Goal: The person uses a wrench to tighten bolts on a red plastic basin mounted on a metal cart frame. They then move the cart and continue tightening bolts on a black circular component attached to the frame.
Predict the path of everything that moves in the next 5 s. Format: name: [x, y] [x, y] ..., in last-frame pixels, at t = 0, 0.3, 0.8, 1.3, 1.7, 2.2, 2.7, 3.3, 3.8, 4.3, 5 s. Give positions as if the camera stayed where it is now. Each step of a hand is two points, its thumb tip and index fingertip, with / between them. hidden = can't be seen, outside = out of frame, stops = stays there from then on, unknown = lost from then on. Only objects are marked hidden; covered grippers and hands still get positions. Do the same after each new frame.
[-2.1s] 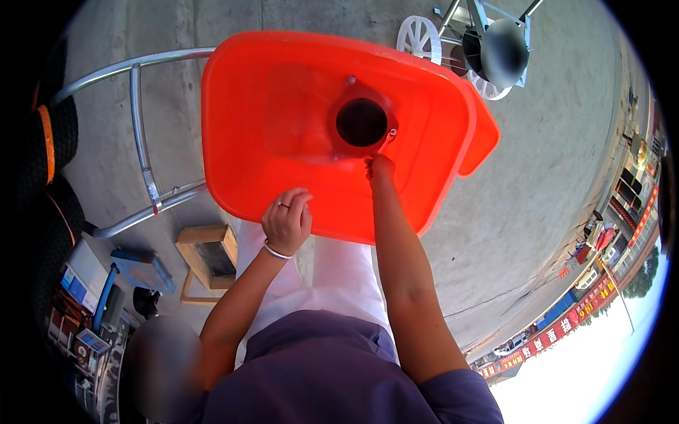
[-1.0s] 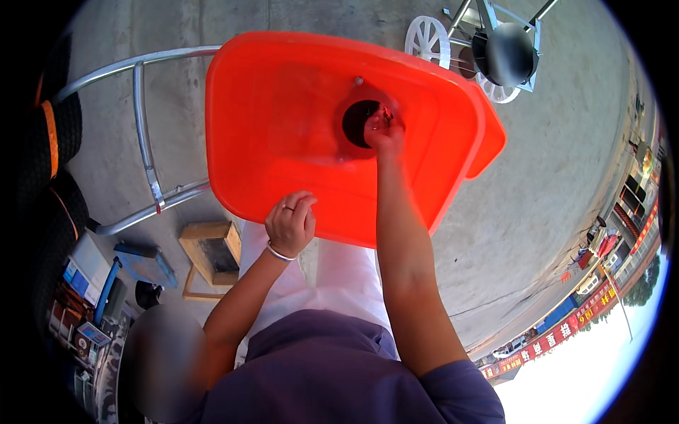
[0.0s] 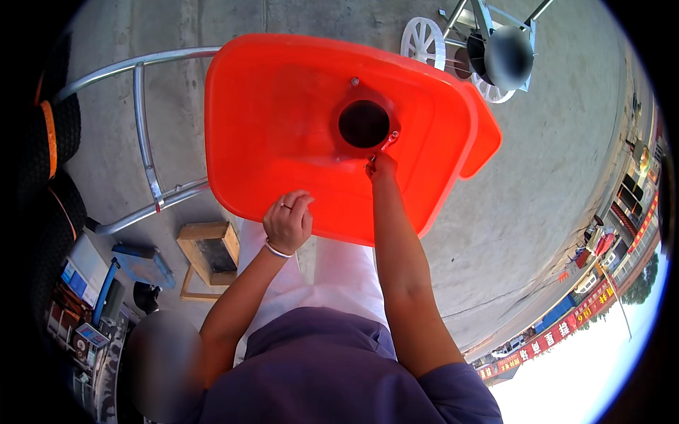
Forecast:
small metal wrench: [383, 147] [386, 146] [394, 112] [375, 110] [388, 145] [378, 139] [340, 116] [393, 147] [393, 144] [385, 145] [351, 129]
right hand: [376, 150]/[373, 151] [379, 149]/[376, 149] [392, 115]/[390, 106] [379, 112]/[374, 111] [378, 152]/[375, 153] [376, 135]/[371, 133] [348, 114]/[339, 114] [383, 154]/[381, 158] [384, 149]/[380, 155] [384, 148]/[374, 150] [355, 131]/[347, 131]

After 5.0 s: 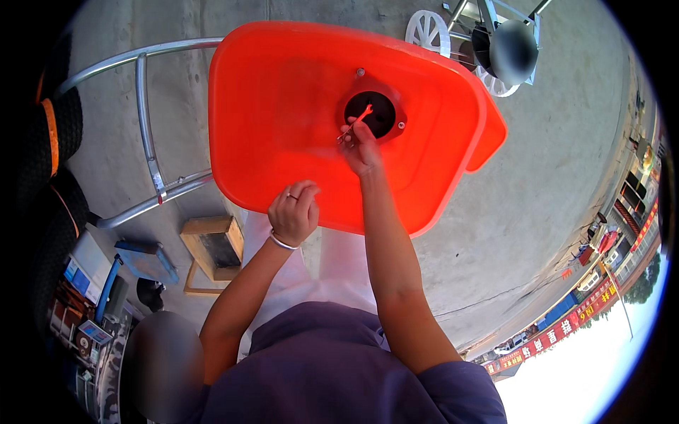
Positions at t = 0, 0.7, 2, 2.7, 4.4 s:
small metal wrench: [356, 122] [398, 137] [400, 136] [383, 125] [399, 139]
right hand: [360, 123]/[352, 124] [392, 145]/[389, 144] [394, 146]/[390, 142] [385, 123]/[380, 118] [393, 146]/[387, 145]

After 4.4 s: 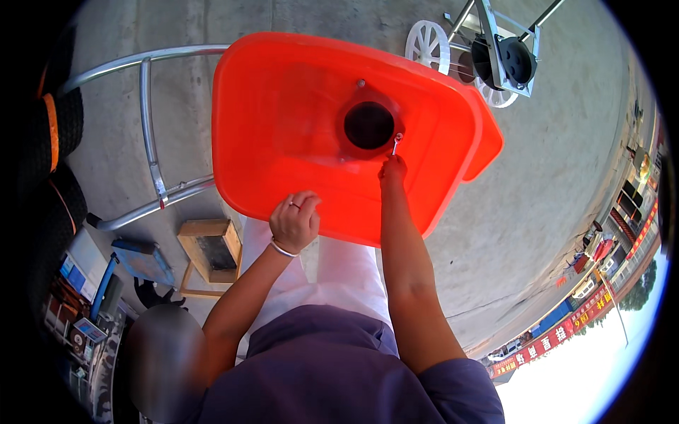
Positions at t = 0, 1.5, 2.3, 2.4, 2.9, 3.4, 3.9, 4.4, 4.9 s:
small metal wrench: [396, 147] [359, 198] [414, 196] [414, 194] [422, 245] [410, 280] [382, 311] [407, 341] [451, 350]
metal cart with red basin: [343, 138] [331, 132] [333, 108] [329, 114] [365, 183] [423, 250] [462, 277] [483, 300] [507, 318]
left hand: [310, 208]/[315, 200] [300, 195]/[302, 189] [126, 176]/[126, 173] [125, 175]/[123, 183] [144, 237]/[125, 235] [253, 287]/[206, 271] [372, 299]/[358, 289] [426, 325]/[421, 324] [511, 340]/[524, 337]
right hand: [390, 154]/[385, 153] [348, 211]/[353, 209] [397, 197]/[403, 197] [395, 196]/[401, 197] [410, 245]/[414, 242] [409, 276]/[396, 277] [382, 308]/[362, 310] [406, 342]/[410, 336] [455, 347]/[454, 345]

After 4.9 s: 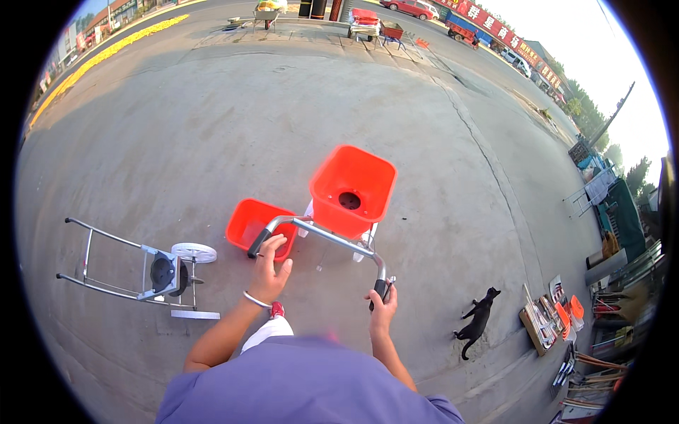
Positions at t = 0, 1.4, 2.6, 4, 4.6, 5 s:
small metal wrench: [389, 286] [437, 100] [374, 41] [278, 16] [252, 21] [237, 17]
metal cart with red basin: [348, 207] [374, 53] [329, 21] [256, 12] [231, 14] [220, 12]
left hand: [290, 262]/[285, 240] [372, 87]/[373, 92] [331, 38]/[330, 39] [262, 30]/[263, 31] [232, 26]/[233, 27] [215, 23]/[215, 24]
right hand: [373, 292]/[386, 281] [435, 97]/[432, 105] [372, 40]/[372, 44] [277, 16]/[279, 18] [251, 21]/[253, 23] [235, 18]/[236, 19]

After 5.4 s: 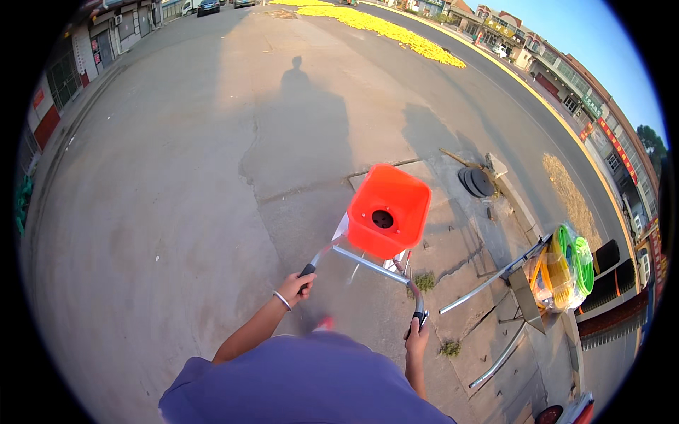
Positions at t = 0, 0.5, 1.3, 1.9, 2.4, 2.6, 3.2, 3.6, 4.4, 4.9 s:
small metal wrench: [423, 320] [429, 205] [446, 127] [463, 139] [462, 139] [458, 105] hidden hidden [224, 237] [142, 325]
metal cart with red basin: [383, 225] [405, 163] [445, 125] [467, 125] stops
left hand: [313, 275]/[314, 278] [341, 152]/[339, 153] [343, 179]/[343, 183] [382, 130]/[381, 132] [381, 153]/[382, 153] [380, 166]/[383, 169] [372, 237]/[377, 239] [419, 253]/[419, 250] [309, 368]/[310, 366] [224, 399]/[226, 397]
right hand: [416, 317]/[413, 324] [423, 201]/[418, 209] [442, 123]/[439, 129] [459, 136]/[458, 142] [459, 135]/[460, 143] [456, 104]/[455, 109] [385, 145]/[389, 145] [317, 162]/[320, 161] [231, 238]/[234, 235] [144, 321]/[149, 321]

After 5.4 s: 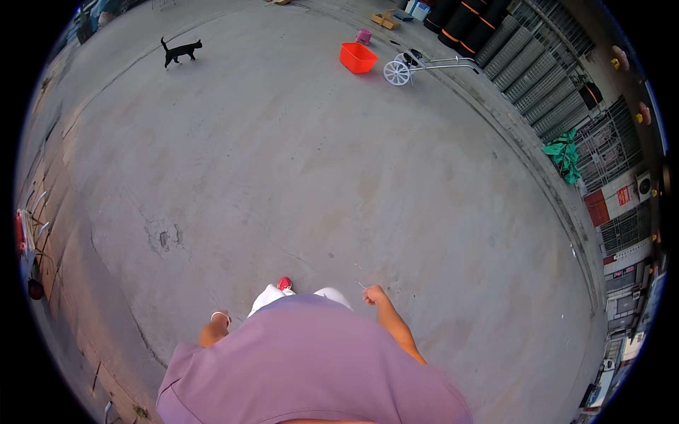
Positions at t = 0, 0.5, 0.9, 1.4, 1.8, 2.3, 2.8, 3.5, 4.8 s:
small metal wrench: [364, 287] [359, 163] [354, 91] [325, 67] [307, 55] [328, 49] [346, 46] [338, 40] [341, 10]
left hand: [226, 311]/[229, 314] [253, 181]/[253, 185] [235, 190]/[235, 196] [252, 96]/[250, 99] [271, 103]/[274, 106] [251, 44]/[250, 47] [299, 24]/[297, 25] [326, 11]/[326, 11] [385, 64]/[390, 66]
right hand: [365, 292]/[363, 295] [362, 250]/[361, 253] [352, 94]/[351, 96] [298, 74]/[298, 77] [313, 55]/[311, 58] [354, 80]/[353, 81] [345, 46]/[344, 46] [338, 39]/[333, 39] [341, 12]/[345, 12]

